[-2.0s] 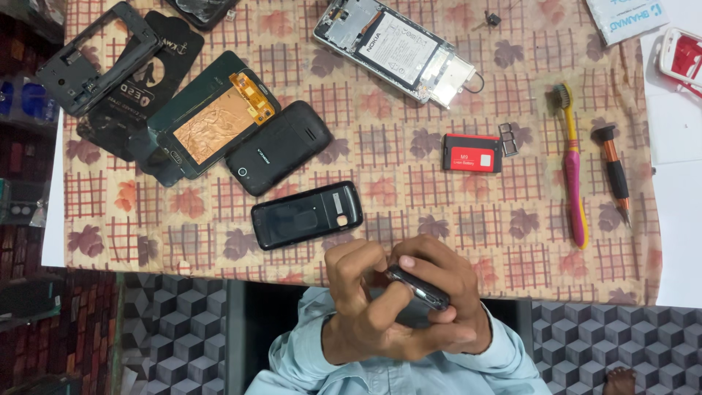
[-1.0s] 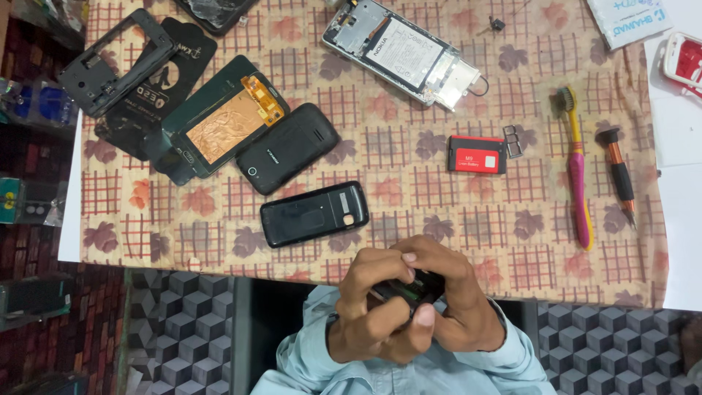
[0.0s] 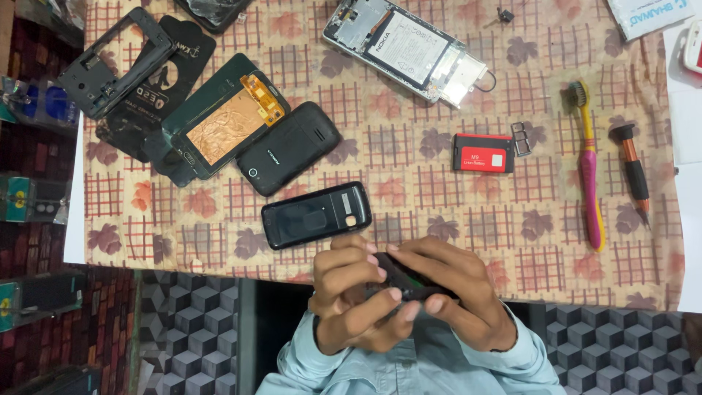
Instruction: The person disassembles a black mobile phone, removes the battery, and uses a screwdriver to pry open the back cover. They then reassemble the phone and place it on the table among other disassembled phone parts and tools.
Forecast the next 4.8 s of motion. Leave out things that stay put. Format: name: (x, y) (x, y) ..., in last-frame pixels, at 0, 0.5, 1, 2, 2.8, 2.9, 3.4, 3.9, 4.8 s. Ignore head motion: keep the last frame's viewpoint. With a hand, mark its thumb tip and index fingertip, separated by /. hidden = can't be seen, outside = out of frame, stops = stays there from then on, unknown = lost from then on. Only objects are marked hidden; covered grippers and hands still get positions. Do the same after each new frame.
black keypad mobile phone: (408, 281) (416, 279) (421, 270) (445, 253) (471, 252) (471, 253) (474, 250) (484, 249) (437, 246)
left hand: (417, 303)/(394, 297) (419, 294)/(395, 278) (418, 282)/(387, 254) (435, 262)/(405, 251) (457, 278)/(426, 241) (457, 277)/(425, 240) (461, 276)/(430, 240) (467, 278)/(429, 238) (377, 254)/(398, 230)
right hand: (431, 304)/(399, 249) (444, 299)/(405, 250) (454, 285)/(409, 245) (490, 254)/(440, 233) (523, 254)/(463, 231) (526, 254)/(466, 230) (535, 250)/(475, 223) (547, 250)/(486, 220) (441, 267)/(448, 246)

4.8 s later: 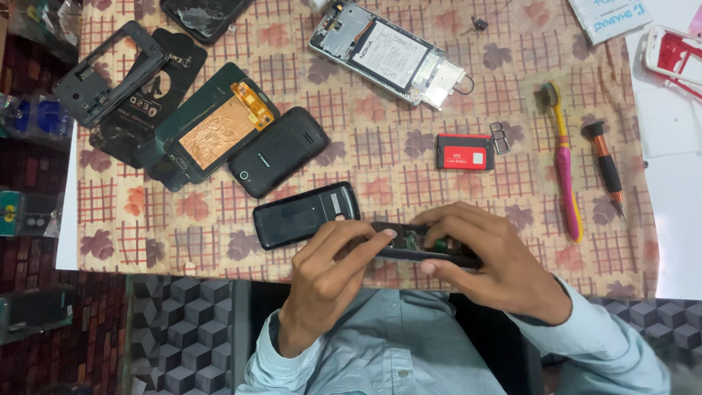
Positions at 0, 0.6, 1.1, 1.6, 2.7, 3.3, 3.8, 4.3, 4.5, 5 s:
black keypad mobile phone: (422, 245) (408, 236) (409, 240) (415, 241) (419, 244) (420, 248) (421, 247) (420, 249) stops
left hand: (366, 255)/(384, 230) (358, 253)/(359, 240) (367, 272)/(363, 256) (374, 272)/(369, 227) (370, 258)/(378, 222) (369, 263)/(377, 240) (363, 262)/(377, 238) (367, 260)/(378, 240) (369, 260)/(378, 241) (372, 267)/(379, 250)
right hand: (427, 265)/(434, 245) (416, 248)/(413, 232) (413, 272)/(410, 239) (420, 272)/(418, 237) (424, 268)/(407, 232) (428, 271)/(415, 256) (428, 270)/(420, 256) (427, 275)/(427, 267) (429, 278)/(432, 269) (430, 279)/(443, 273)

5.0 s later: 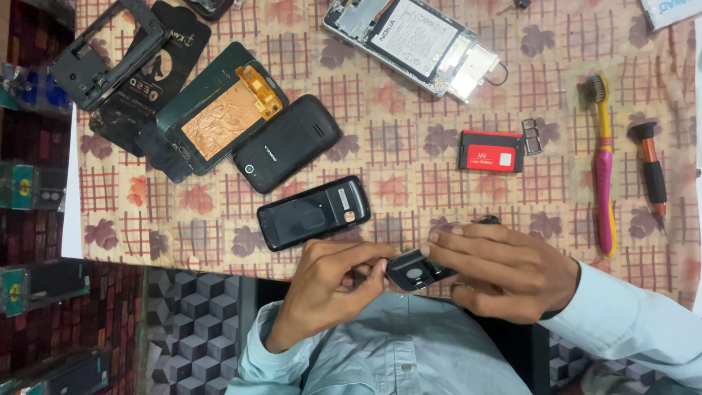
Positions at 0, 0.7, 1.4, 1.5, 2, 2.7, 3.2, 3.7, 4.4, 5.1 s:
left hand: (383, 267)/(392, 249) (395, 263)/(400, 251) (407, 257)/(406, 251) (408, 259)/(405, 256) (402, 248)/(408, 229) (402, 266)/(396, 223) (399, 256)/(393, 249) (388, 267)/(401, 252) (415, 272)/(419, 261) (394, 282)/(418, 294)
right hand: (446, 284)/(461, 280) (459, 277)/(480, 278) (446, 286)/(472, 282) (442, 288)/(472, 280) (451, 262)/(475, 255) (469, 298)/(451, 251) (459, 269)/(445, 239) (451, 277)/(427, 239) (438, 262)/(442, 254) (438, 269)/(450, 261)

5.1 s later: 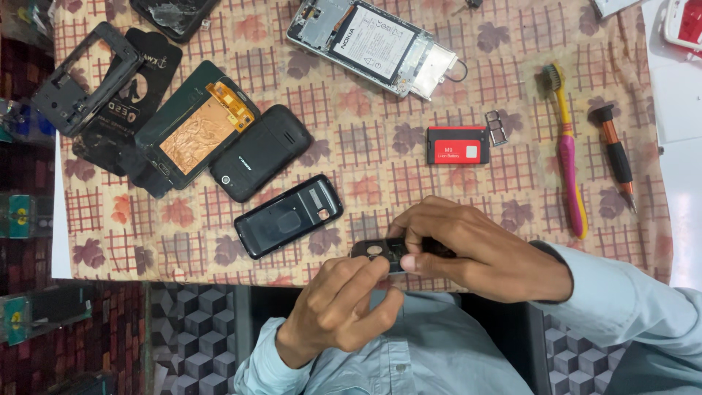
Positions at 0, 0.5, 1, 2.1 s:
black keypad mobile phone: (404, 255) (405, 247) (406, 240) (398, 225)
left hand: (369, 279)/(390, 288) (397, 266)/(406, 257) (404, 268)/(377, 218) (400, 271)/(377, 194)
right hand: (405, 262)/(420, 254) (420, 242)/(415, 253) (452, 282)/(406, 211) (407, 281)/(408, 169)

